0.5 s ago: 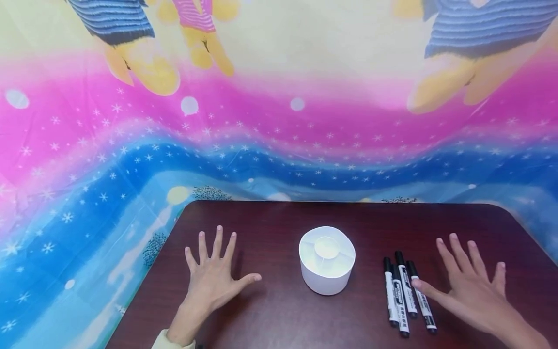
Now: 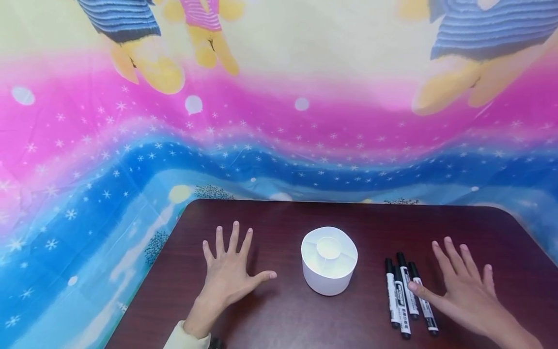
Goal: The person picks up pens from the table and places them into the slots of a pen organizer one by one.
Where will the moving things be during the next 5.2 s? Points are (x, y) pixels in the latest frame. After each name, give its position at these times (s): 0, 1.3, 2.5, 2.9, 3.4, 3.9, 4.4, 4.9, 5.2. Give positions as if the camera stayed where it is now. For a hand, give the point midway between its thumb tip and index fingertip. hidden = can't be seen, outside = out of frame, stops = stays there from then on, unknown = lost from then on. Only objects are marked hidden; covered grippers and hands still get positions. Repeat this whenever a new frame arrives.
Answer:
black-capped white marker: (424, 301) (424, 301) (424, 301) (424, 301) (424, 301) (422, 296) (422, 297) (422, 290) (415, 280)
left hand: (264, 249) (297, 251) (302, 245) (307, 249) (310, 251) stops
right hand: (429, 259) (425, 268) (422, 265) (425, 272) (424, 279) (422, 286) (420, 288) (425, 279) (421, 271)

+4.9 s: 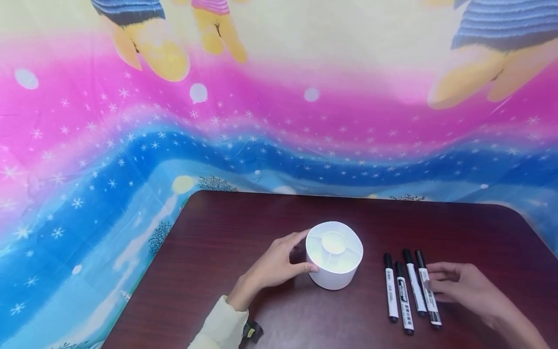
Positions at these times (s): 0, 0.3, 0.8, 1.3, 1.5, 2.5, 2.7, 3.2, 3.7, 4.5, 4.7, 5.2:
black-capped white marker: (427, 288) (421, 278) (409, 264) (400, 253) (396, 245) (380, 226) (379, 223) (376, 223) (371, 225) (365, 230) (358, 237) (337, 234)
right hand: (431, 277) (427, 269) (413, 257) (404, 244) (400, 238) (387, 218) (385, 215) (381, 216) (378, 221) (368, 224) stops

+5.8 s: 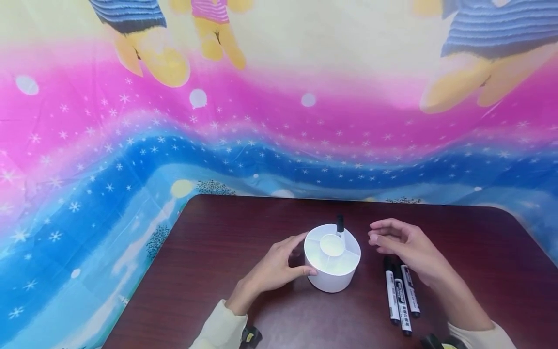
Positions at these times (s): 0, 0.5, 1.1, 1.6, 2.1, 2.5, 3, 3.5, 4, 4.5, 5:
black-capped white marker: (408, 285) (408, 285) (408, 285) (408, 285) (408, 285) (408, 285) (408, 285) (408, 285) (409, 284) (412, 284) (408, 274)
right hand: (374, 232) (385, 238) (397, 242) (411, 248) (420, 255) (422, 261) (421, 268) (413, 270) (410, 274) (413, 274) (412, 265)

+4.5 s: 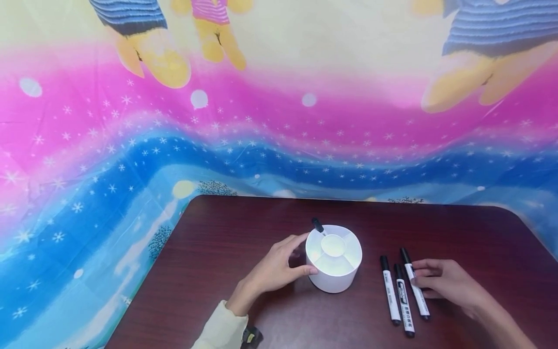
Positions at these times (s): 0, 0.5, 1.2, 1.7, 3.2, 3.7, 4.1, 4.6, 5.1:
black-capped white marker: (414, 284) (410, 274) (401, 261) (391, 250) (372, 231) (365, 235) (360, 239) (355, 244) (320, 231)
right hand: (416, 274) (414, 265) (404, 253) (396, 242) (380, 225) (374, 231) (368, 235) (366, 235) (370, 232)

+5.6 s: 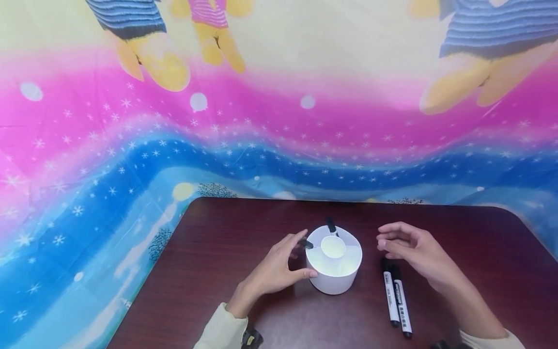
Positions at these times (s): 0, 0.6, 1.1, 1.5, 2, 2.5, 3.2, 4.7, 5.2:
black-capped white marker: (401, 302) (401, 302) (401, 302) (401, 302) (401, 302) (401, 302) (401, 302) (404, 294) (402, 283)
right hand: (383, 237) (395, 244) (402, 252) (407, 257) (411, 267) (413, 274) (413, 282) (407, 279) (407, 268)

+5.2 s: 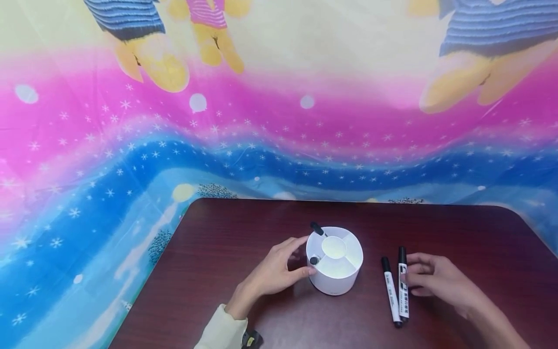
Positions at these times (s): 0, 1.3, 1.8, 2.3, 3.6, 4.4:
black-capped white marker: (403, 283) (383, 253) (379, 245) (374, 239) (368, 235) (350, 238)
right hand: (408, 268) (389, 242) (386, 235) (381, 228) (377, 229) (371, 228)

